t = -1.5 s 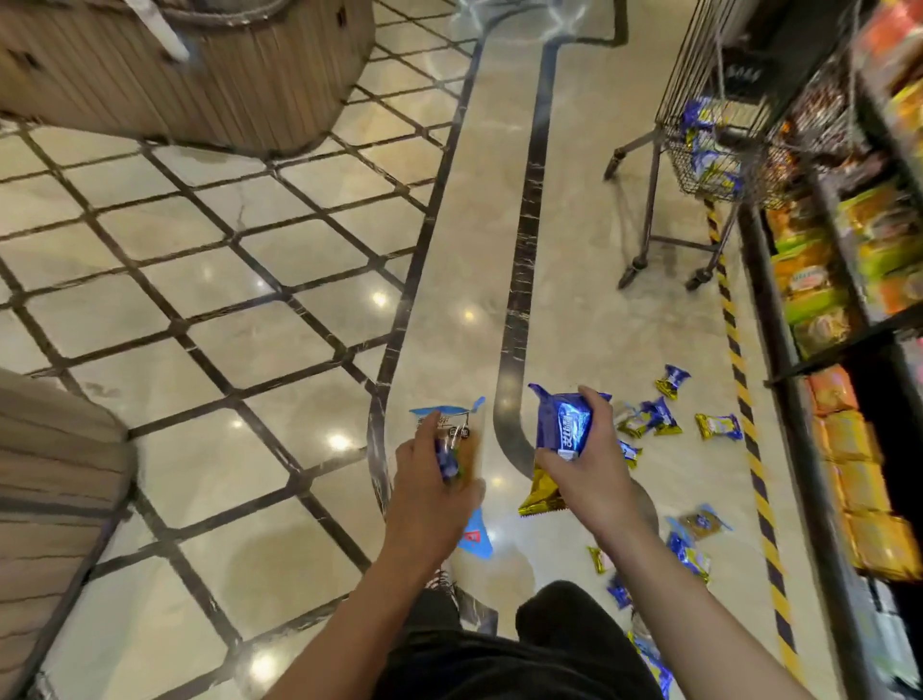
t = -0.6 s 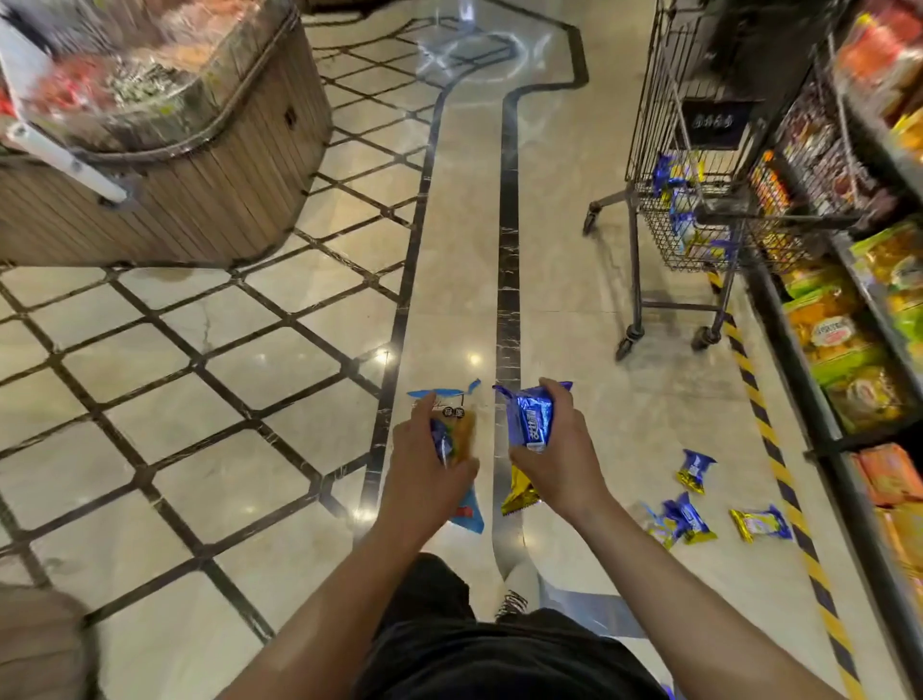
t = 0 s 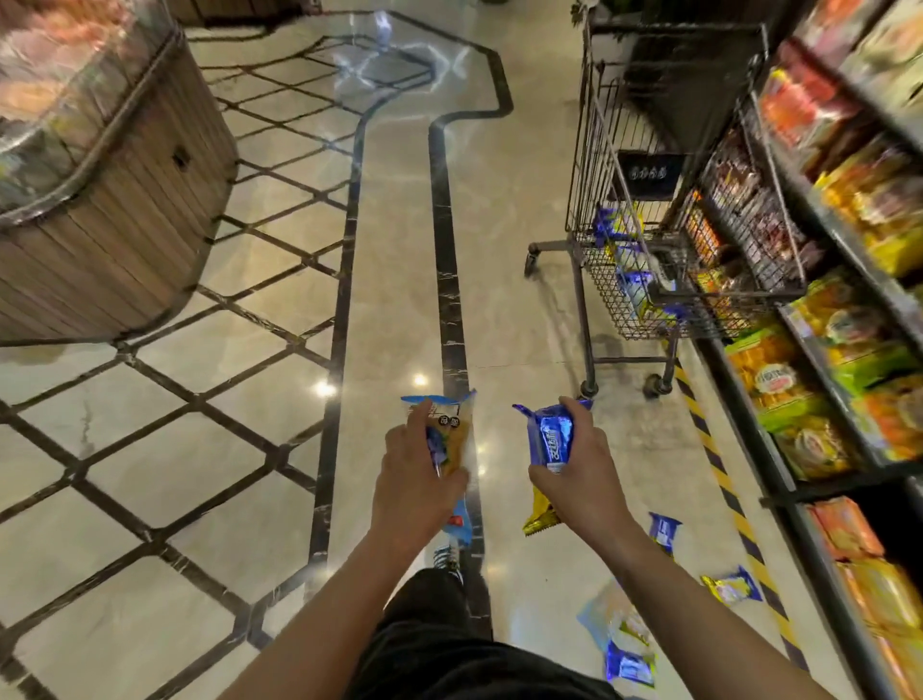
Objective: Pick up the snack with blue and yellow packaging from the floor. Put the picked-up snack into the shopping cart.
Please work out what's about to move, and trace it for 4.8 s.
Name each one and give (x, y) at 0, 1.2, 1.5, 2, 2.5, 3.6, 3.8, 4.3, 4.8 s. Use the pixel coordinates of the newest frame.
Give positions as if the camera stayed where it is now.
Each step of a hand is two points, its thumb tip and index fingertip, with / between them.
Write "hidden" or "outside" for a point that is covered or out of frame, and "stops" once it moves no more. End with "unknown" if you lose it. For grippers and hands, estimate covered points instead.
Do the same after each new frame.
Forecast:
bread in clear and light-blue wrapper: (447, 450) (554, 167) (570, 137) (622, 92) (663, 146) (634, 250) (639, 241) stops
blue and yellow snack packet: (551, 455) (624, 167) (632, 154) (669, 140) (698, 195) (647, 265) stops
left hand: (470, 467)/(433, 402) (566, 165)/(554, 132) (579, 134)/(570, 103) (626, 89)/(634, 70) (669, 143)/(685, 124) (641, 251)/(653, 239) (651, 240)/(657, 233) (674, 174)/(692, 169) (703, 164)/(739, 163)
right hand: (533, 466)/(562, 398) (610, 169)/(636, 139) (619, 153)/(648, 128) (656, 135)/(705, 125) (690, 183)/(732, 188) (648, 248)/(675, 268) (648, 246)/(676, 263) (704, 205)/(722, 213) (708, 186)/(743, 194)

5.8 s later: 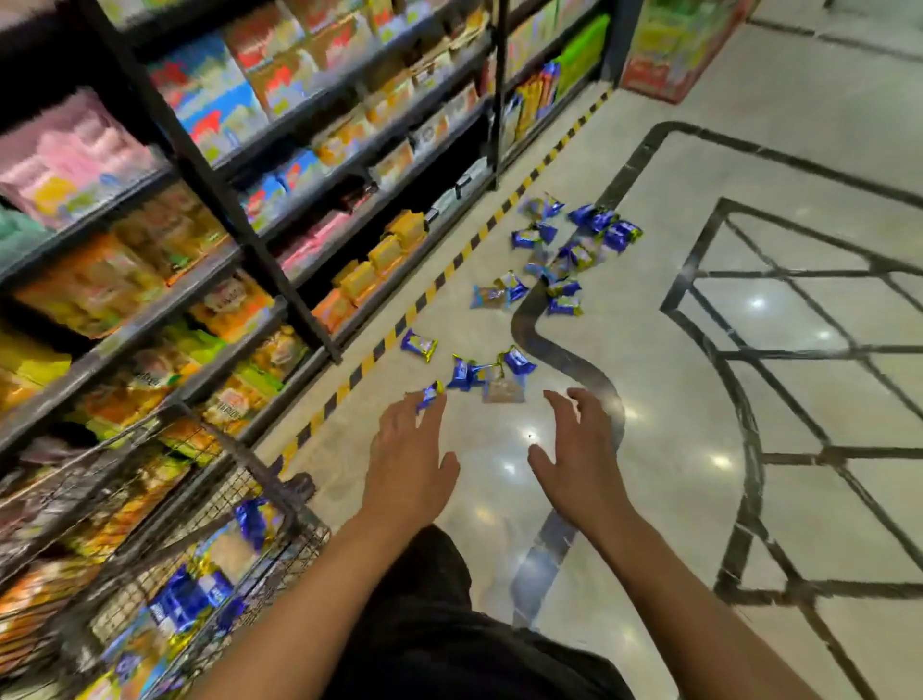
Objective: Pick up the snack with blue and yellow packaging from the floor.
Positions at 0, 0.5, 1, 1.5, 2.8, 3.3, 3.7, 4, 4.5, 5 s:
left hand: (450, 448)/(436, 387) (564, 333)/(559, 286) (654, 240)/(656, 201) (747, 183)/(745, 144) (765, 62)/(760, 34) (768, 35)/(751, 7) (739, 36)/(718, 13) (707, 52)/(684, 35) (660, 111)/(638, 104) (626, 204)/(605, 204)
right hand: (531, 444)/(550, 391) (654, 331)/(679, 292) (727, 260)/(764, 224) (801, 197)/(826, 164) (815, 60)/(822, 31) (797, 33)/outside (759, 37)/(749, 13) (731, 44)/(722, 22) (682, 103)/(669, 87) (638, 192)/(624, 182)

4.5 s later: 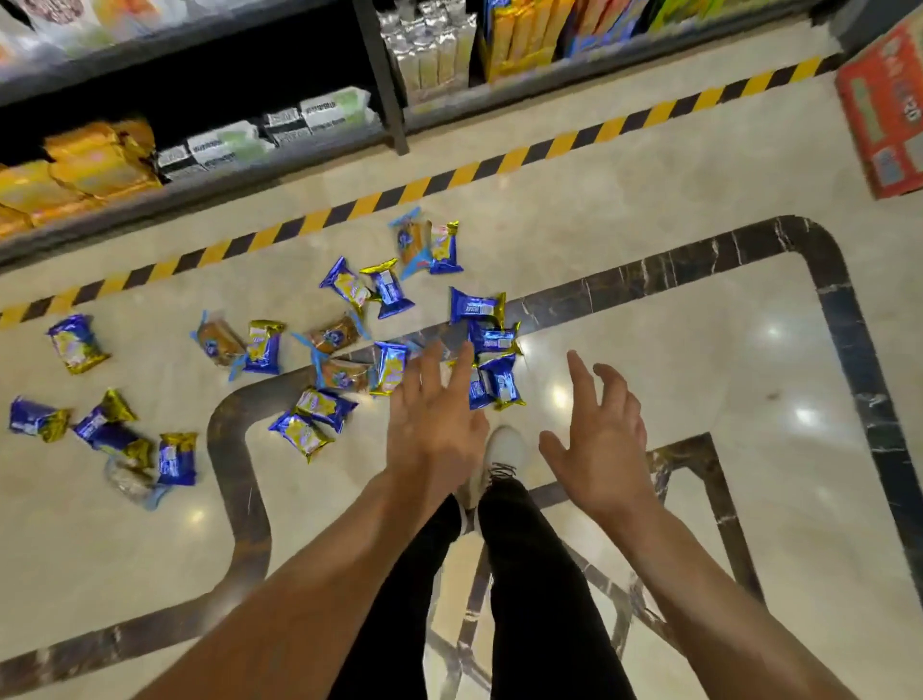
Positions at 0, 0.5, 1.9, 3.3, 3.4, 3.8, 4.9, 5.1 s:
blue and yellow snack packet: (475, 384) (475, 384) (466, 369) outside outside outside hidden outside
blue and yellow snack packet: (502, 381) (502, 381) (537, 365) outside hidden hidden outside outside
left hand: (478, 405)/(462, 337) (482, 383)/(459, 352) (478, 379)/(457, 342) unknown
right hand: (541, 432)/(576, 355) (513, 383)/(520, 342) (528, 374)/(538, 343) unknown

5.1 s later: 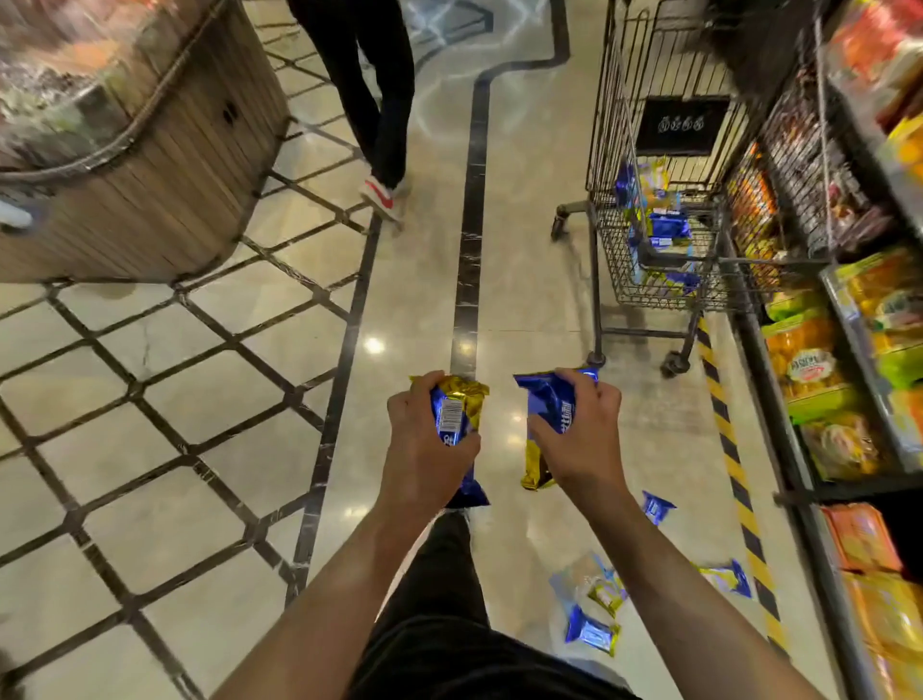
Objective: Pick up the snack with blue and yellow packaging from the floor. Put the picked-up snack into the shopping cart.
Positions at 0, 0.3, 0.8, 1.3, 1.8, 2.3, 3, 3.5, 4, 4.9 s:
blue and yellow snack packet: (454, 433) (448, 328) (495, 215) (548, 132) (564, 84) (593, 44) (685, 83) (698, 151) (680, 227) (672, 227)
blue and yellow snack packet: (549, 419) (533, 319) (568, 214) (605, 135) (621, 100) (641, 81) (712, 154) (706, 213) (680, 256) (675, 268)
left hand: (475, 436)/(442, 377) (464, 329)/(443, 280) (504, 217)/(494, 176) (561, 129)/(545, 90) (576, 83)/(570, 53) (601, 47)/(611, 20) (688, 90)/(714, 66) (701, 152)/(726, 144) (690, 229)/(703, 225) (685, 205)/(708, 199)
right hand: (534, 419)/(554, 371) (517, 318)/(537, 276) (556, 209)/(579, 178) (596, 125)/(613, 102) (611, 94)/(631, 74) (632, 77)/(659, 60) (712, 139)/(744, 142) (709, 200)/(735, 209) (689, 235)/(698, 259) (710, 214)/(726, 249)

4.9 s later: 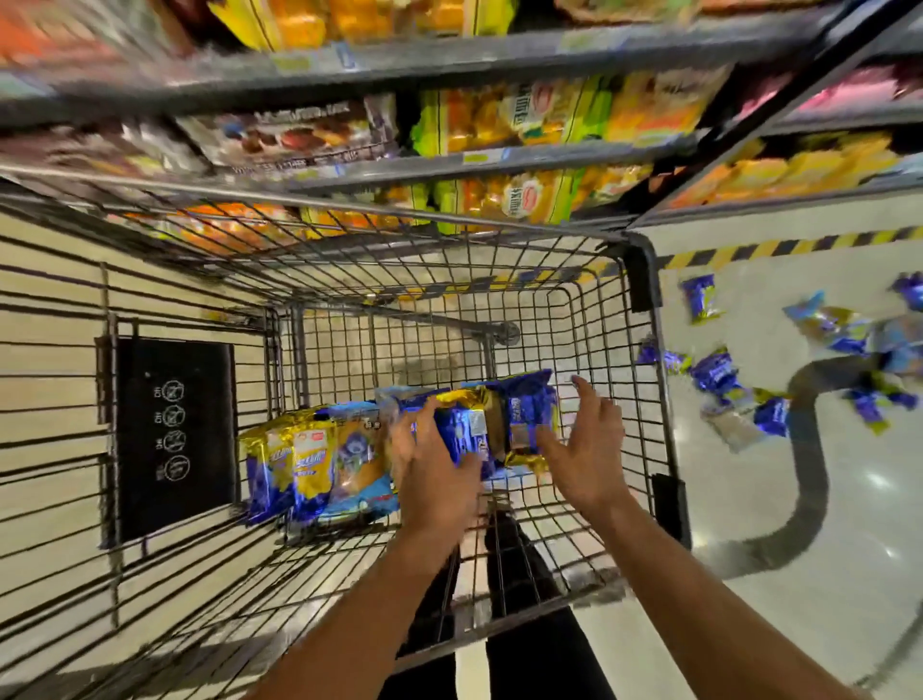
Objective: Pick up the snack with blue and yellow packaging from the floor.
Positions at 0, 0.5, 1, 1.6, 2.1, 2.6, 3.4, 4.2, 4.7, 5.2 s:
left hand: (469, 449)/(433, 397) (503, 455)/(476, 365) outside outside outside outside outside outside outside outside
right hand: (530, 423)/(574, 381) (700, 508)/(743, 436) outside outside outside outside outside outside outside outside

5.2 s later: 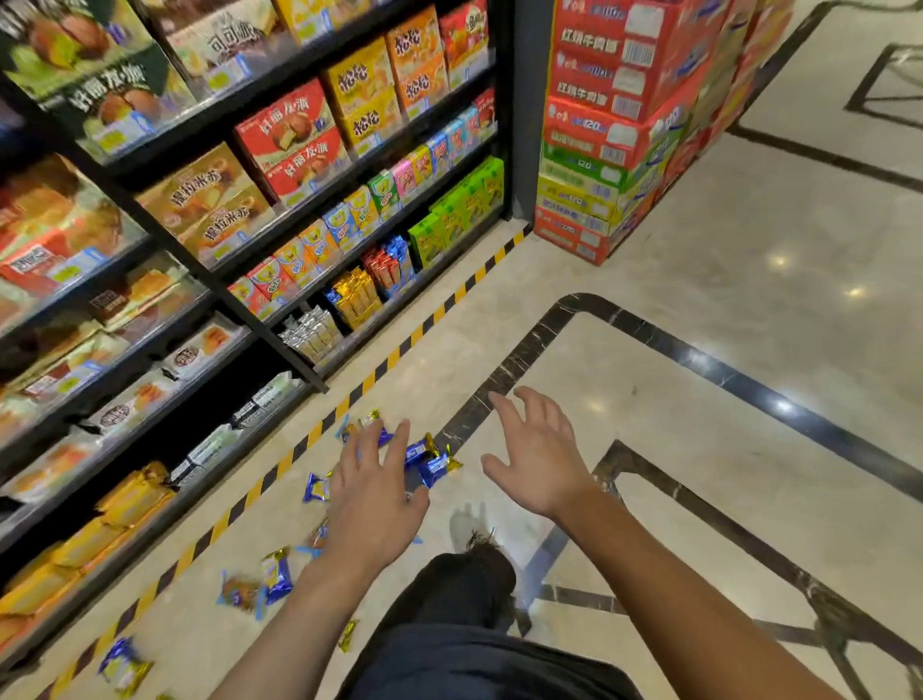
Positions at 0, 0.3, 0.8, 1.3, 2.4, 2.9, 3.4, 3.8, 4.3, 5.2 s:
blue and yellow snack packet: (437, 466) (437, 466) (437, 466) (437, 466) (437, 466) (437, 466) (429, 470) (430, 471) (392, 493) (185, 441)
blue and yellow snack packet: (418, 452) (418, 452) (418, 452) (418, 452) (418, 452) (418, 452) (411, 457) (411, 458) (373, 453) (162, 340)
left hand: (424, 479)/(399, 415) (398, 409)/(365, 363) (306, 333)/(268, 306) (281, 381)/(226, 386) (383, 424)/(355, 446) (414, 454)/(398, 475) (435, 454)/(421, 480) (442, 457)/(424, 481) (400, 482)/(382, 507) (207, 418)/(139, 479)
right hand: (486, 449)/(495, 389) (454, 393)/(459, 342) (345, 305)/(339, 269) (274, 307)/(248, 299) (377, 385)/(346, 386) (394, 439)/(369, 441) (417, 463)/(390, 461) (418, 463)/(389, 460) (381, 454)/(351, 462) (180, 353)/(93, 350)

